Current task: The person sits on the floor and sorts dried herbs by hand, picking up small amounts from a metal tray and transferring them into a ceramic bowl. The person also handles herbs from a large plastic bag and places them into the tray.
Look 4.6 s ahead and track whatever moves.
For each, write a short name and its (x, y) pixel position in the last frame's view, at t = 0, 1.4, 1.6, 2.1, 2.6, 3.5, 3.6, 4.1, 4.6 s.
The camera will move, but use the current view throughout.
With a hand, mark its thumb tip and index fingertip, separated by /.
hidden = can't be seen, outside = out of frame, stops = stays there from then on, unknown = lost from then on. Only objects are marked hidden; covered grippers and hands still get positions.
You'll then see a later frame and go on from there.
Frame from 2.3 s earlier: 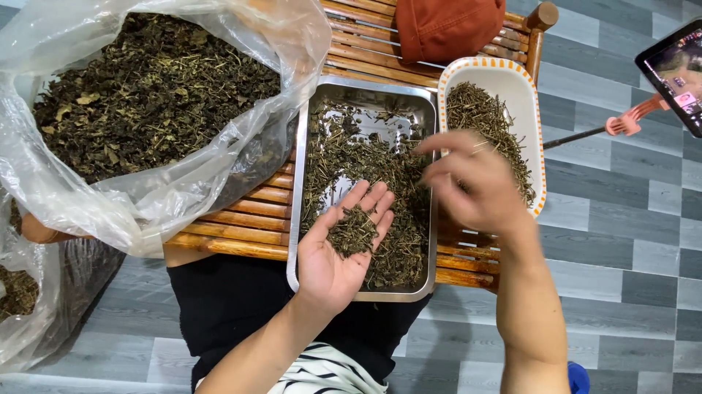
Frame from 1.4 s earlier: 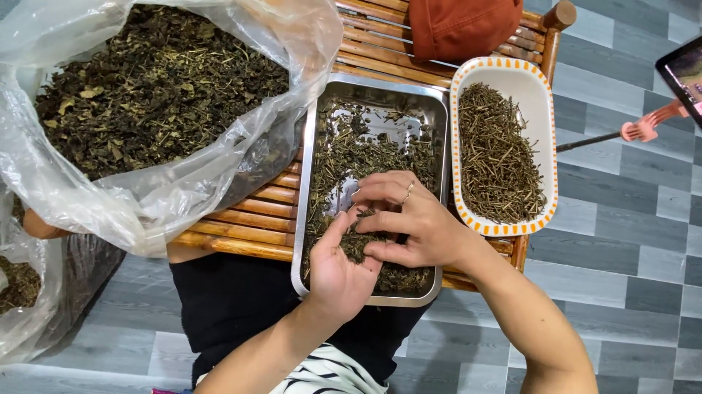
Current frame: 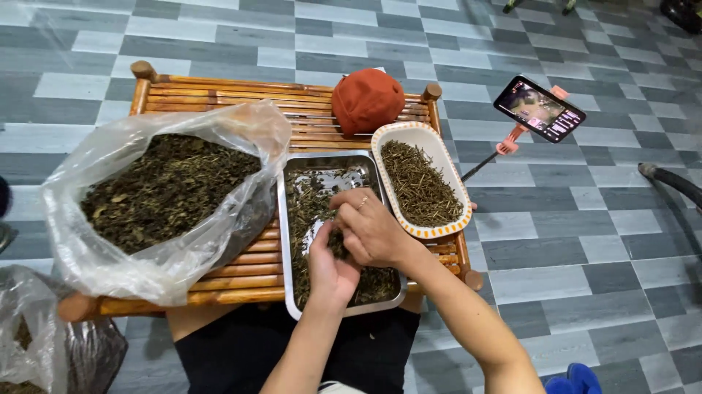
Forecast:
handful of dried herbs: (338, 243) (343, 268) (344, 267) (334, 264) (335, 267) (333, 264) stops
left hand: (327, 219)/(340, 219) (331, 247)/(347, 234) (331, 247)/(347, 233) (329, 251)/(340, 225) (330, 249)/(337, 226) (316, 243)/(336, 224) (317, 242)/(337, 222) (312, 243)/(336, 221) (309, 242)/(330, 218)
right hand: (344, 228)/(344, 226) (352, 247)/(352, 253) (355, 246)/(351, 258) (430, 198)/(432, 193) (333, 246)/(332, 245) (447, 193)/(443, 176) (430, 209)/(424, 193) (406, 189)/(411, 167) (349, 259)/(342, 243)

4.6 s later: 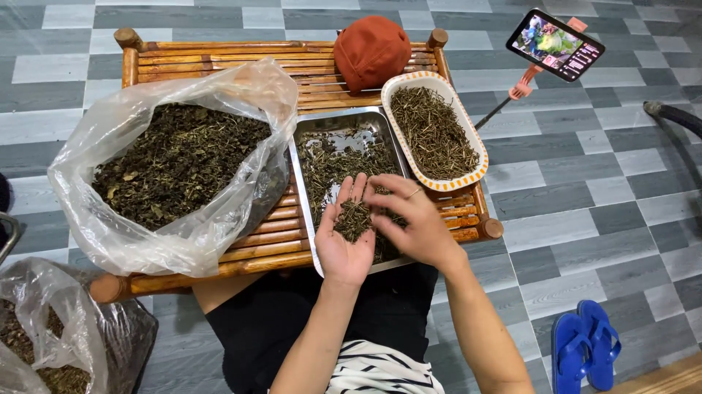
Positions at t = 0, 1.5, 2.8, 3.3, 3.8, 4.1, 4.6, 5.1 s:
right hand: (372, 217)/(365, 201) (373, 214)/(375, 221) (370, 218)/(368, 216) (378, 209)/(380, 211) (381, 220)/(373, 205) (365, 223)/(364, 222) (375, 216)/(379, 220) (403, 175)/(405, 153)

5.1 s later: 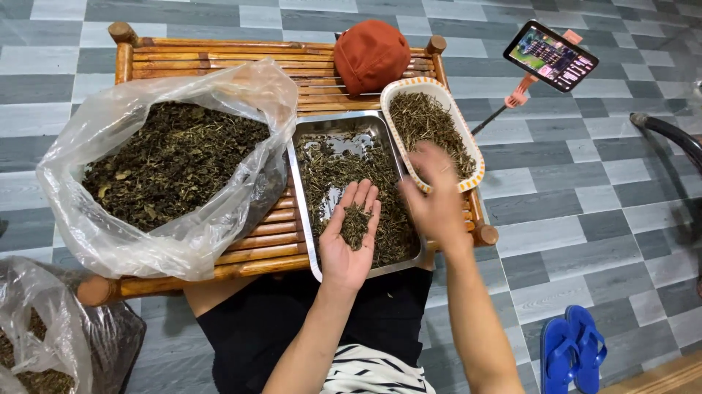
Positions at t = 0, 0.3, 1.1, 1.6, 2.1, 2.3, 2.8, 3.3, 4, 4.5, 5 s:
right hand: (403, 179)/(405, 158) (352, 253)/(341, 229) (356, 219)/(349, 208) (362, 210)/(361, 212) (374, 210)/(372, 211) (380, 205)/(378, 210) (369, 213)/(370, 206) (372, 212)/(374, 214) (415, 175)/(413, 167) (353, 245)/(352, 237) (364, 219)/(364, 221)

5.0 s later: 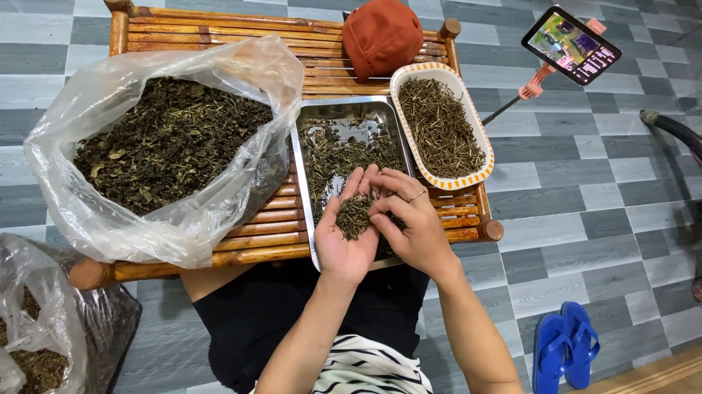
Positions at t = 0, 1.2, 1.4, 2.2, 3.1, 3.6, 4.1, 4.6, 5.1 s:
right hand: (369, 212)/(369, 214) (387, 202)/(368, 205) (373, 214)/(365, 208) (374, 205)/(377, 209) (388, 226)/(384, 220) (367, 226)/(365, 225) (381, 212)/(377, 214) (391, 197)/(381, 190) (373, 213)/(370, 211)

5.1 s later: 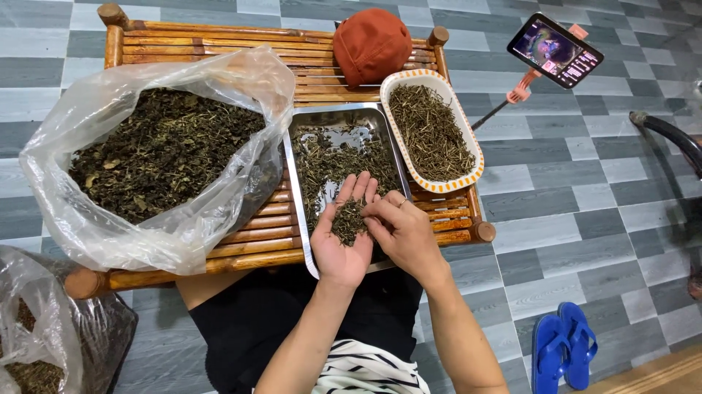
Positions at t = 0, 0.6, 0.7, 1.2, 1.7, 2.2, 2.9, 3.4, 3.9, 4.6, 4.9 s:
right hand: (367, 216)/(364, 215) (383, 202)/(378, 206) (387, 200)/(380, 205) (383, 199)/(376, 205) (443, 161)/(439, 162) (370, 228)/(366, 223) (379, 214)/(378, 213) (446, 142)/(440, 144) (387, 211)/(381, 207) (373, 211)/(374, 218) (377, 205)/(374, 209)

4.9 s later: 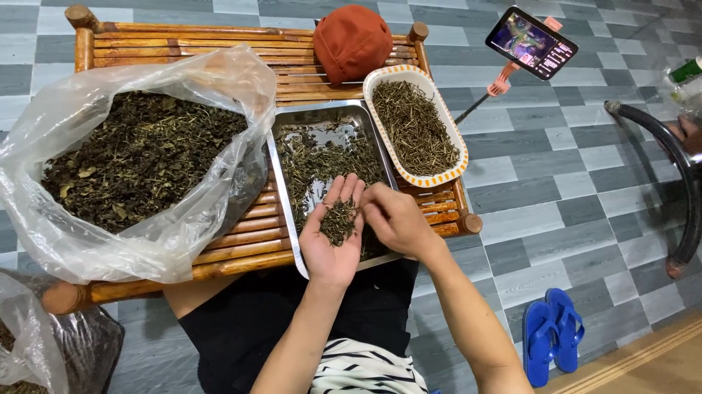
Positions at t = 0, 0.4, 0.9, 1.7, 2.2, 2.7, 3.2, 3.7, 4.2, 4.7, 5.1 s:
handful of dried herbs: (338, 222) (339, 222) (338, 222) (342, 225) (347, 228) (355, 232) (351, 229) (341, 220) stops
left hand: (323, 203)/(340, 177) (322, 204)/(341, 178) (321, 201)/(341, 176) (328, 206)/(348, 181) (338, 207)/(353, 186) (358, 208)/(355, 191) (353, 205)/(352, 197) (317, 196)/(346, 174) (320, 200)/(345, 176) stops
right hand: (364, 204)/(360, 207) (413, 154)/(407, 160) (356, 212)/(358, 210) (360, 213)/(365, 211) (371, 200)/(374, 198) (364, 206)/(368, 202) (358, 208)/(359, 203) (368, 199)/(359, 193) (364, 201)/(348, 196) (352, 201)/(352, 201) (357, 195)/(359, 199)

